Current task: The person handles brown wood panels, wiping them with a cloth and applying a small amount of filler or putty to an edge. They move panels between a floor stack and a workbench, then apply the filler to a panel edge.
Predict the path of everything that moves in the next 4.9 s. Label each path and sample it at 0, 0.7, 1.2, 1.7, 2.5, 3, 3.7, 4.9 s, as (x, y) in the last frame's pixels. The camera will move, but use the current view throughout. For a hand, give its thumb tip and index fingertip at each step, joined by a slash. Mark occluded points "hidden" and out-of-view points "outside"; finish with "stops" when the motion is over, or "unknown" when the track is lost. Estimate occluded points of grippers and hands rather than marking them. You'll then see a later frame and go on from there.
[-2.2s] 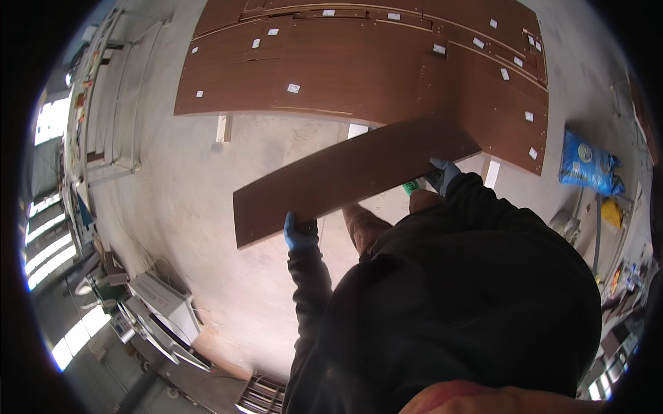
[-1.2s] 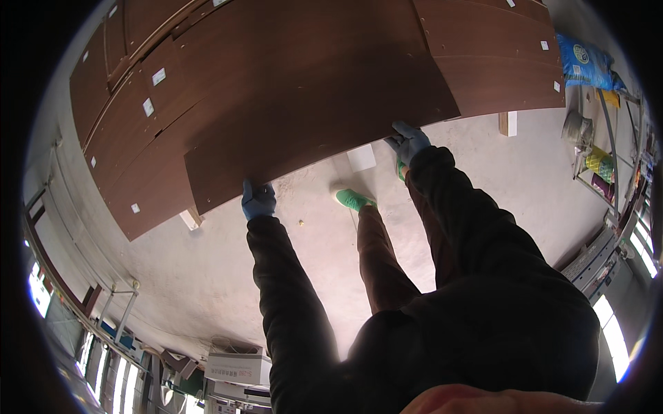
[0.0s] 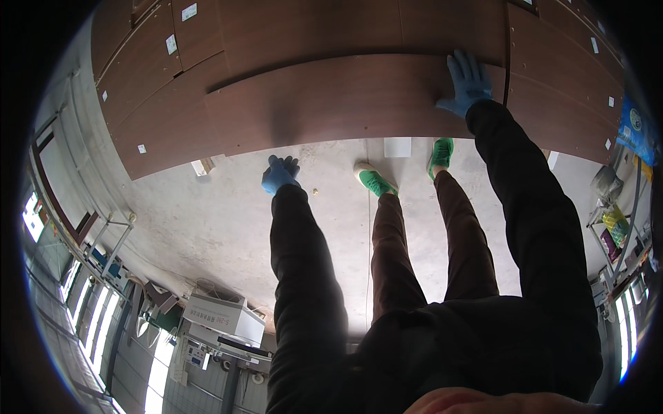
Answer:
long brown wood panel: (352, 98) (373, 96) (365, 96) (355, 97) (364, 91) (372, 86) stops
left hand: (274, 153)/(284, 156) (288, 132)/(298, 125) (290, 133)/(298, 127) (256, 138)/(260, 128) (253, 140)/(266, 138) (367, 203)/(369, 203) (430, 211)/(430, 209) (582, 227)/(578, 227)
right hand: (443, 101)/(451, 55) (441, 100)/(450, 57) (443, 101)/(451, 57) (449, 99)/(455, 56) (445, 101)/(453, 60) (460, 220)/(466, 205) (471, 258)/(473, 247) (547, 294)/(541, 287)

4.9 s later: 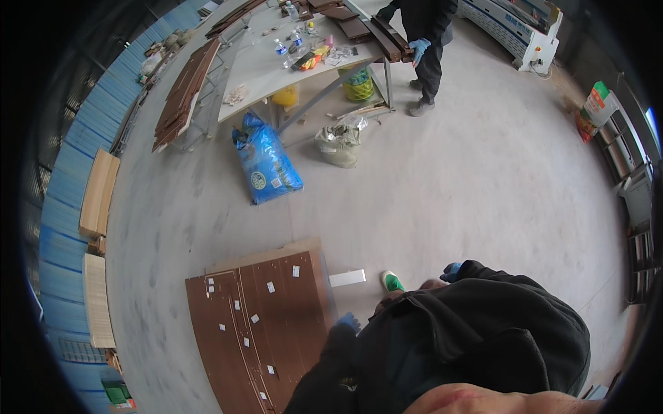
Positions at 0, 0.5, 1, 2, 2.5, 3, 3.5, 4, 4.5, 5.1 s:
clear bottle with black cap: (291, 10) (291, 10) (291, 10) (291, 10) (291, 10) (291, 10) (291, 10) (291, 10) (291, 10) (257, 34)
left hand: (352, 308)/(354, 312) (343, 227)/(345, 231) (324, 236)/(324, 235) (229, 226)/(235, 225) (177, 219)/(183, 221) (181, 172)/(185, 174) (189, 140)/(192, 144) (198, 108)/(200, 111) (208, 98)/(209, 101) (225, 69)/(226, 71)
right hand: (440, 278)/(445, 271) (440, 218)/(445, 220) (393, 162)/(401, 161) (249, 146)/(256, 144) (208, 144)/(214, 143) (230, 104)/(237, 95) (237, 97)/(240, 86) (221, 97)/(229, 95) (235, 65)/(242, 59) (260, 42)/(267, 44)

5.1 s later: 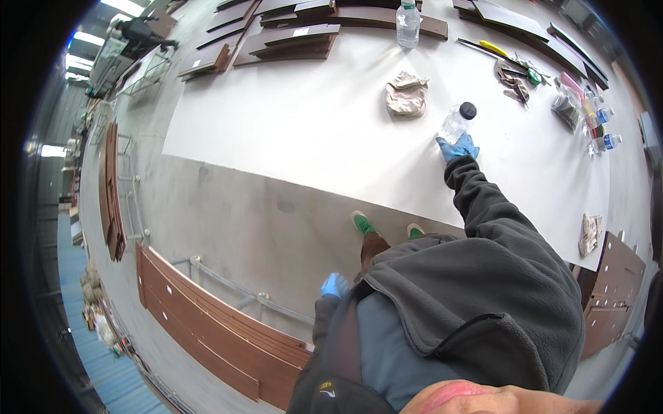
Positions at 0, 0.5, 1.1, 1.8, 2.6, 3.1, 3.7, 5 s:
clear bottle with black cap: (457, 123) (467, 85) (470, 63) stops
clear bottle with white cap: (408, 24) (408, 24) (408, 24) (413, 23) (421, 31) stops
bundle of short brown wood pieces: (312, 8) (312, 8) (312, 8) (312, 8) outside outside (243, 23) (242, 53)
left hand: (333, 271)/(337, 271) (308, 158)/(301, 150) (313, 63)/(306, 54) (301, 39)/(287, 27) (321, 15)/(322, 4) (322, 17)/(322, 6) (246, 41)/(234, 39) (347, 6)/(344, 6)
right hand: (438, 139)/(458, 131) (452, 99)/(469, 99) (445, 107)/(466, 105) (405, 37)/(426, 30) (412, 53)/(425, 48) (413, 52)/(424, 47) stops

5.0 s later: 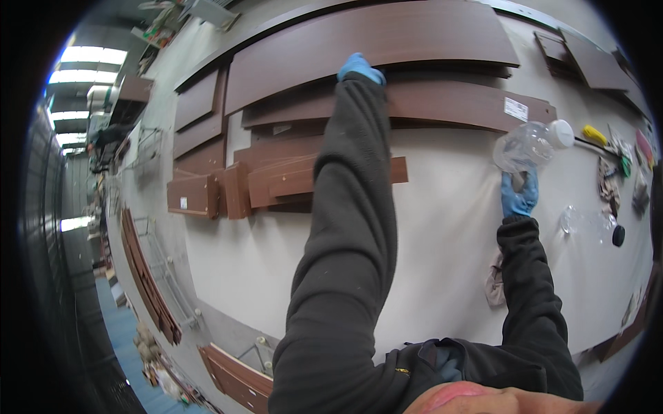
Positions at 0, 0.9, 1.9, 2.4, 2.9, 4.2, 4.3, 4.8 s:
plain brown wood panel: (368, 37) (299, 8) (424, 320) (431, 324) (444, 307) (433, 315) stops
large beige cloth: (495, 282) (495, 282) (495, 282) (595, 311) (582, 338) (600, 250) stops
left hand: (376, 65)/(366, 62) (257, 44)/(273, 29) (355, 369)/(365, 354) (367, 372)/(376, 360) (388, 353)/(397, 342) (410, 145)/(422, 140) (409, 100)/(419, 102) (414, 65)/(421, 72)
right hand: (506, 171)/(519, 160) (507, 166)/(523, 152) (507, 306)/(520, 286) (572, 319)/(577, 315) (585, 331)/(584, 334) (554, 167)/(560, 153) (555, 126)/(557, 116) (486, 42)/(495, 59)

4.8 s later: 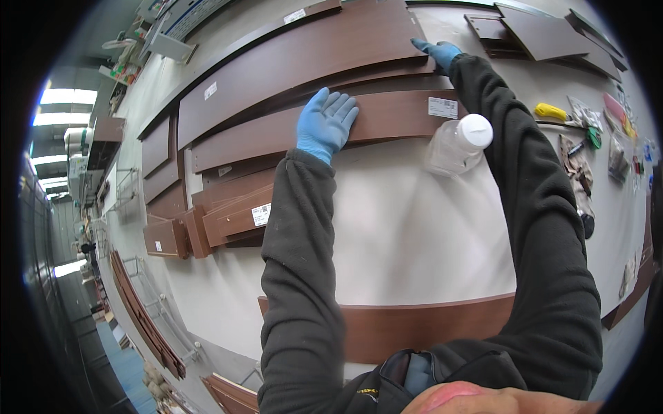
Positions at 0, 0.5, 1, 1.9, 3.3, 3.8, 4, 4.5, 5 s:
brown wood panel with white label: (295, 62) (293, 58) (277, 39) (393, 343) (414, 339) (414, 327) (420, 336) (420, 336) (408, 323)
brown wood panels with green label: (331, 80) (321, 84) (307, 65) (418, 401) (412, 375) (434, 362) (437, 375) stops
left hand: (324, 89)/(339, 92) (305, 84)/(326, 97) (229, 83)/(236, 80) (256, 338)/(263, 308) (388, 356)/(392, 350) (387, 358)/(391, 354) (407, 365)/(408, 365) (359, 368)/(363, 361) (288, 345)/(296, 332)
right hand: (409, 41)/(426, 55) (405, 40)/(413, 51) outside/(389, 10) (559, 377)/(568, 331) (500, 347)/(500, 334) (547, 317)/(556, 299) (553, 290)/(568, 274) (536, 276)/(552, 248) (493, 343)/(515, 319)

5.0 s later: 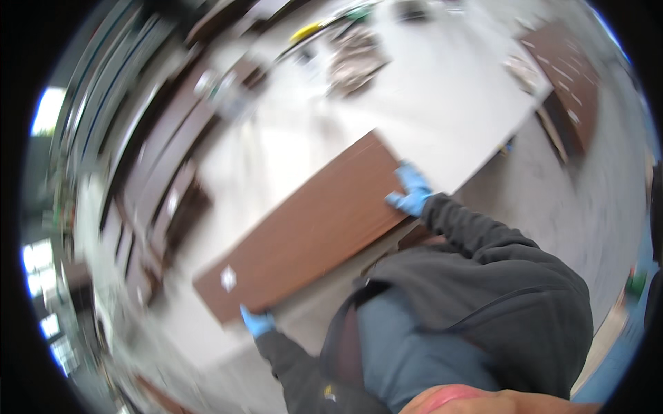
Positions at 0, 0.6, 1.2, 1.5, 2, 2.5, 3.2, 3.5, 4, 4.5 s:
brown wood panel with white label: (306, 228) (311, 225) (372, 193) (480, 151) (517, 113) (523, 99) (525, 94) (524, 100) stops
small beige cloth: (522, 73) (522, 73) (522, 73) (522, 73) (522, 73) (517, 52) (518, 58) (522, 59) (445, 157) (529, 87)
left hand: (241, 306)/(246, 295) (236, 298)/(245, 296) (244, 297)/(247, 279) (352, 252)/(349, 235) (441, 198)/(428, 187) (494, 179)/(478, 171) (492, 158)/(496, 163) (466, 197)/(467, 198) (447, 200)/(451, 186) (447, 202)/(454, 185)
right hand: (389, 197)/(400, 170) (390, 190)/(397, 168) (453, 145)/(451, 141) (512, 123)/(506, 121) (517, 94)/(517, 93) (517, 54)/(514, 49) (518, 68)/(519, 57) (517, 63)/(519, 55) (460, 174)/(444, 161) (521, 101)/(519, 86)

